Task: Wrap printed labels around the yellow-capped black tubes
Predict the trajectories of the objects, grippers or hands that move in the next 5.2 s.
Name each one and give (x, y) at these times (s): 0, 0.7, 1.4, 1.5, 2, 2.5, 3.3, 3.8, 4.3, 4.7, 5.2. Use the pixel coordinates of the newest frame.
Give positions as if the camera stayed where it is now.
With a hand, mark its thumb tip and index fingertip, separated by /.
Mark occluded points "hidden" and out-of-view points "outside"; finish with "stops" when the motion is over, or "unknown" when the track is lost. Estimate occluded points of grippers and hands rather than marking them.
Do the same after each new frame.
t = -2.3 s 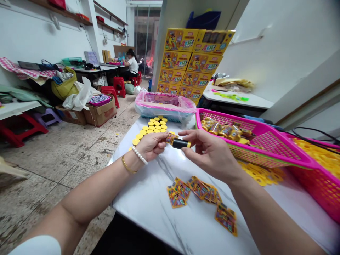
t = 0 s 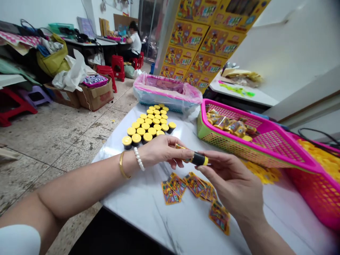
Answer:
yellow-capped black tube: (199, 159) (186, 157) (188, 158) (190, 157) (181, 150) (188, 162) (188, 161) (228, 125) stops
orange printed label: (184, 152) (189, 157) (188, 154) (192, 154) (189, 153) (188, 162) (184, 161) hidden hidden hidden hidden
left hand: (202, 153)/(190, 155) (203, 149)/(190, 156) (203, 159)/(194, 155) (202, 162)/(197, 154) (200, 147)/(186, 153) (202, 150)/(186, 161) (200, 146)/(187, 167) (210, 225)/(186, 208) (195, 156)/(187, 163) (188, 140)/(180, 149) (192, 147)/(182, 155)
right hand: (199, 164)/(203, 152) (198, 164)/(202, 159) (194, 167)/(198, 156) (195, 162)/(196, 158) (199, 165)/(192, 149) (196, 168)/(197, 162) (195, 164)/(194, 162) (175, 143)/(176, 140) (175, 152)/(176, 152) (179, 177)/(177, 174) (177, 180)/(171, 178)

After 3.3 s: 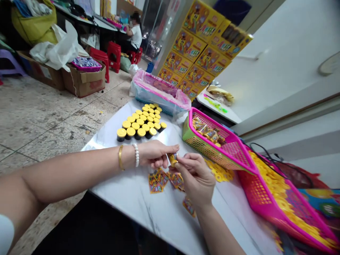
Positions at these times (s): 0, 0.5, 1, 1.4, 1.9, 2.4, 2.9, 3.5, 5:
yellow-capped black tube: (173, 159) (208, 132) stops
yellow-capped black tube: (152, 132) (152, 132) (152, 132) (152, 132) (152, 132) (152, 132) (152, 132) (152, 132) (176, 155)
orange printed label: (161, 177) (161, 177) (161, 177) (161, 177) (160, 175) (169, 169) (181, 160) (188, 158) (173, 140)
left hand: (187, 146)/(173, 163) (187, 208)/(170, 195) (182, 153)/(175, 158) (178, 140)/(170, 147) (181, 146)/(171, 152) (188, 150)/(173, 152) (187, 159)/(177, 159) (191, 144)/(182, 153) (172, 137)/(172, 140)
right hand: (181, 161)/(181, 158) (165, 142)/(166, 139) (163, 150)/(165, 150) (165, 171)/(163, 169) (162, 174)/(157, 172) (165, 174)/(162, 176) (186, 159)/(181, 161) (192, 154)/(185, 168) (174, 158)/(177, 152)

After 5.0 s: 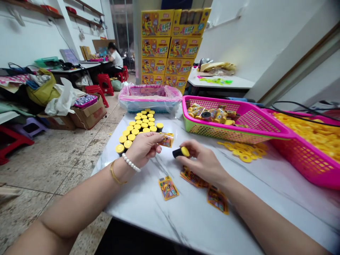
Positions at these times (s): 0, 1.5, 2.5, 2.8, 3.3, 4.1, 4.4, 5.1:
yellow-capped black tube: (181, 152) (187, 154) (176, 149) (176, 149) (181, 152) (191, 111) stops
orange printed label: (167, 140) (175, 151) (169, 149) (167, 149) (168, 154) hidden hidden hidden
orange printed label: (190, 176) (190, 176) (190, 176) (190, 176) (190, 176) (178, 171) (174, 169) (180, 145)
left hand: (166, 137)/(165, 140) (182, 146)/(177, 143) (180, 151)/(178, 153) (180, 149)/(176, 148) (179, 151)/(177, 152) (170, 131)/(162, 140) (168, 134)/(163, 143) (175, 150)/(171, 153)
right hand: (178, 156)/(179, 149) (179, 160)/(188, 150) (175, 156)/(178, 152) (174, 156)/(177, 149) (179, 150)/(176, 149) (167, 180)/(162, 176) (170, 167)/(171, 169) (175, 143)/(177, 150)

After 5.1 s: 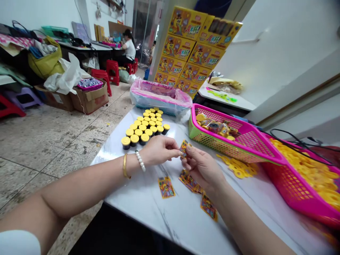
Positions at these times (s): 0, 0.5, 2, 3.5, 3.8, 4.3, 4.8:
yellow-capped black tube: (166, 129) (166, 129) (180, 133) (191, 145) (180, 147) (178, 146) (183, 147)
orange printed label: (185, 148) (188, 150) (175, 135) (181, 142) (174, 144) (173, 144) (178, 145)
left hand: (182, 152)/(178, 155) (182, 136)/(181, 146) (174, 134)/(174, 133) (183, 136)/(178, 136) (186, 147)/(181, 145) (187, 152)/(182, 151) (185, 139)/(177, 147)
right hand: (186, 146)/(184, 153) (193, 143)/(187, 157) (175, 136)/(180, 131) (185, 150)/(193, 141) (182, 152)/(183, 140) (180, 153)/(182, 146) (187, 153)/(187, 146)

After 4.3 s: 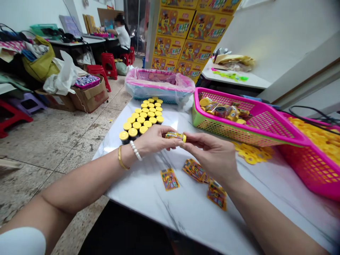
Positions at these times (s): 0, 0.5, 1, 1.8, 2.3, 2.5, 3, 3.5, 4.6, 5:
yellow-capped black tube: (178, 137) (184, 138) (179, 137) (180, 141) (181, 141) (179, 139) (178, 144) (175, 146) hidden hidden
orange printed label: (174, 136) (180, 137) (174, 136) (175, 141) (177, 140) (176, 138) (177, 142) (178, 145) hidden hidden
orange printed label: (169, 179) (169, 179) (169, 179) (169, 179) (169, 179) (169, 179) (169, 179) (169, 179) (177, 156) (185, 144)
left hand: (187, 143)/(182, 143) (184, 130)/(177, 139) (183, 136)/(182, 138) (186, 131)/(174, 144) (184, 129)/(174, 143) (184, 128)/(175, 140) (186, 129)/(178, 144) (185, 129)/(178, 146) (185, 135)/(175, 141) (183, 142)/(177, 147)
right hand: (181, 145)/(182, 137) (188, 144)/(187, 138) (179, 142)/(180, 138) (181, 150)/(178, 145) (185, 137)/(180, 140) (179, 146)/(180, 136) (182, 145)/(179, 136) (180, 148)/(183, 141) (176, 155)/(178, 157) (184, 139)/(185, 146)

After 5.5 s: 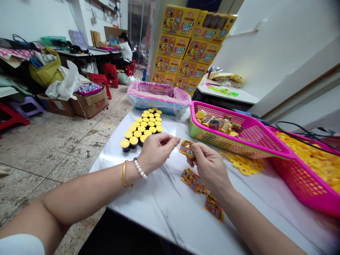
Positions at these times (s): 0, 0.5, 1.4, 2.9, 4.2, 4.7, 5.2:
orange printed label: (187, 149) (182, 151) (172, 125) (154, 162) (213, 127) (200, 127) (196, 153)
yellow-capped black tube: hidden hidden hidden (176, 161) (220, 129) (204, 129) (201, 154)
left hand: (180, 138)/(178, 146) (185, 146)/(181, 148) (179, 118)/(170, 130) (152, 153)/(156, 156) (253, 119)/(204, 122) (230, 122)/(202, 119) (216, 129)/(187, 139)

